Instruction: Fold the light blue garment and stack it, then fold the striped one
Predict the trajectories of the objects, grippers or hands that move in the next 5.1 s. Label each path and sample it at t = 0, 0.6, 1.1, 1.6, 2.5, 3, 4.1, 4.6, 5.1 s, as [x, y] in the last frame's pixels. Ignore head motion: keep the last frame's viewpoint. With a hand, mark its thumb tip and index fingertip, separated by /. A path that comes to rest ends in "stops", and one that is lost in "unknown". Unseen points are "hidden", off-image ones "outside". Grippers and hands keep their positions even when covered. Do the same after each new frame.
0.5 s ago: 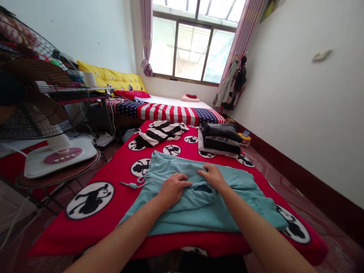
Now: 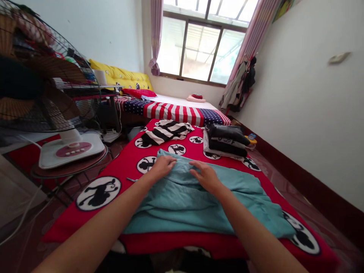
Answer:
light blue garment: [202, 201] [203, 198] [199, 198] [197, 191] [176, 197] [178, 197] [169, 197] [173, 194] [173, 196]
left hand: [177, 164]/[180, 163] [202, 184]/[201, 171] [215, 201]/[214, 185] [217, 204]/[224, 191] [169, 174]/[166, 159] [184, 188]/[191, 181] [153, 169]/[153, 156] [167, 172]/[165, 160] unknown
right hand: [194, 172]/[191, 165] [258, 186]/[266, 183] [252, 192]/[256, 194] unknown

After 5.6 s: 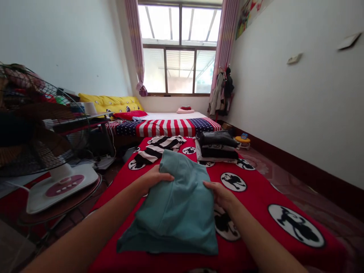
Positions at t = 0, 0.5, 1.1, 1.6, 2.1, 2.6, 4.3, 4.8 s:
light blue garment: [179, 205] [183, 163] [182, 182] [183, 184] [181, 183] [181, 182] [185, 147] [216, 133]
left hand: [174, 178]/[173, 170] [164, 167]/[164, 166] [147, 191]/[153, 189] stops
right hand: [202, 182]/[200, 182] [213, 179]/[208, 173] [213, 198]/[209, 196] [212, 197]/[209, 195] [212, 197]/[210, 195] [213, 194]/[212, 190] [190, 123]/[190, 120] [208, 126]/[210, 126]

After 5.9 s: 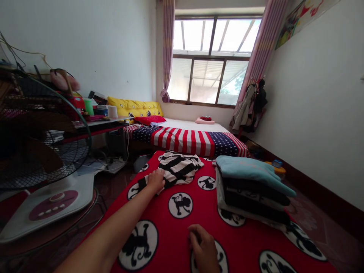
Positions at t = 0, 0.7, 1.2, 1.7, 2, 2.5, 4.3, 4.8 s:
black and white striped garment: [175, 168] [170, 227] [165, 229] [200, 236] [224, 240] [220, 242] outside outside
left hand: [164, 180]/[164, 173] outside outside outside/[158, 261] outside/[162, 264] [148, 270]/[149, 248] [120, 265]/[124, 245] outside
right hand: [191, 232]/[187, 233] [194, 243]/[194, 226] outside/[191, 249] unknown

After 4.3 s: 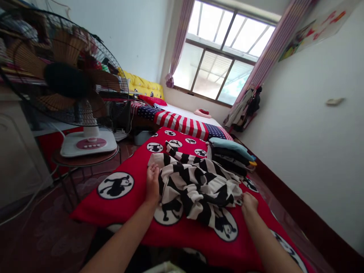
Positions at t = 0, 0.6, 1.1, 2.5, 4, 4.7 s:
black and white striped garment: [195, 184] [196, 181] [188, 182] [180, 185] [185, 172] [185, 160]
left hand: [157, 167]/[155, 163] [161, 174]/[167, 173] [166, 172]/[164, 173] [173, 163]/[174, 160] [170, 195]/[182, 188] [162, 191]/[171, 175]
right hand: [241, 183]/[241, 183] [199, 209]/[194, 198] [219, 192]/[221, 184] [209, 174]/[219, 167] [200, 218]/[192, 210] [225, 155]/[226, 154]

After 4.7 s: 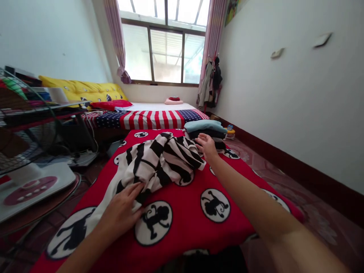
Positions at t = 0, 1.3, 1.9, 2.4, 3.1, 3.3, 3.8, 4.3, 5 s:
black and white striped garment: [156, 162] [167, 169] [161, 182] [158, 182] [171, 178] [167, 185] [164, 185] [163, 178] [170, 181]
left hand: [141, 207]/[147, 184] [97, 201]/[108, 202] [128, 202]/[133, 199] [127, 228]/[135, 216] [157, 187]/[159, 187] [173, 182]/[176, 174] [183, 209]/[191, 200] [178, 195]/[186, 193] [147, 159]/[150, 159]
right hand: [196, 139]/[198, 137] [231, 170]/[228, 173] [204, 173]/[197, 171] [170, 173]/[171, 164] unknown

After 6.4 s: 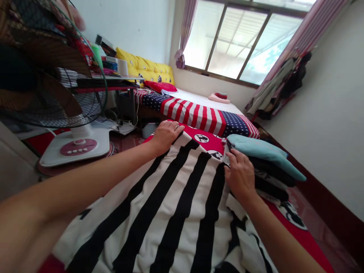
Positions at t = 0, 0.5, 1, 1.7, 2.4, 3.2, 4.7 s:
black and white striped garment: [176, 209] [184, 209] [188, 217] [187, 211] stops
left hand: [175, 142]/[184, 139] [185, 173]/[186, 163] [184, 173]/[186, 164] [176, 192]/[172, 175] [176, 191]/[174, 176] [148, 229]/[158, 210] [175, 251]/[189, 235]
right hand: [223, 167]/[219, 160] [192, 175]/[194, 164] [191, 175]/[195, 166] [195, 200]/[203, 189] [195, 200]/[203, 189] [192, 236]/[191, 224] outside

